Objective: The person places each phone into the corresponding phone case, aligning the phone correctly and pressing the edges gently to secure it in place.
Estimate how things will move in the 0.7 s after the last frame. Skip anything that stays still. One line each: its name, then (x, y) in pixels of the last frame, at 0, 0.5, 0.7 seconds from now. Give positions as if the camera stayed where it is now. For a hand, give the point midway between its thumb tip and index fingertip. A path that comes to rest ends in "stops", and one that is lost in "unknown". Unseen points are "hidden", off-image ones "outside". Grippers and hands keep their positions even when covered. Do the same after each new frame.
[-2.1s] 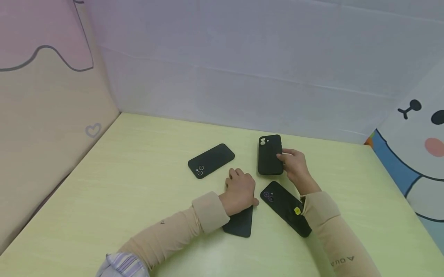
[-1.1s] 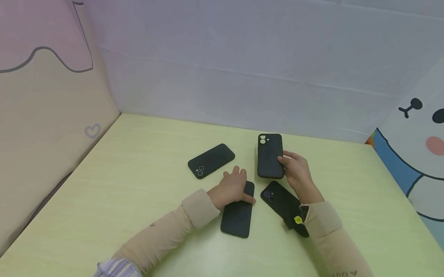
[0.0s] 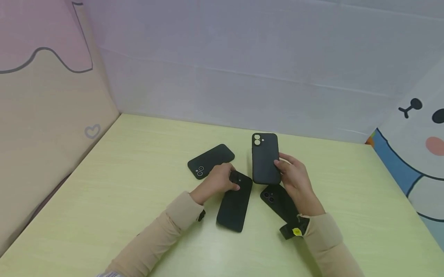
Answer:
black smartphone: (234, 201) (234, 196) (233, 192)
left hand: (236, 181) (233, 172) (232, 169)

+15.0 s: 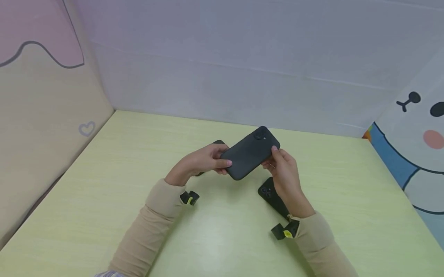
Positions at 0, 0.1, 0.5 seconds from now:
left hand: (232, 162) (230, 162) (226, 156)

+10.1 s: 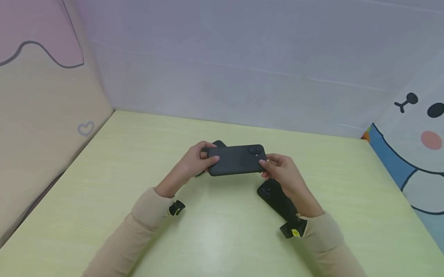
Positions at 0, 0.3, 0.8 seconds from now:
black phone case: (237, 160) (237, 165) (236, 172)
black smartphone: (237, 160) (237, 165) (236, 172)
left hand: (217, 154) (219, 165) (218, 176)
right hand: (259, 160) (258, 160) (253, 167)

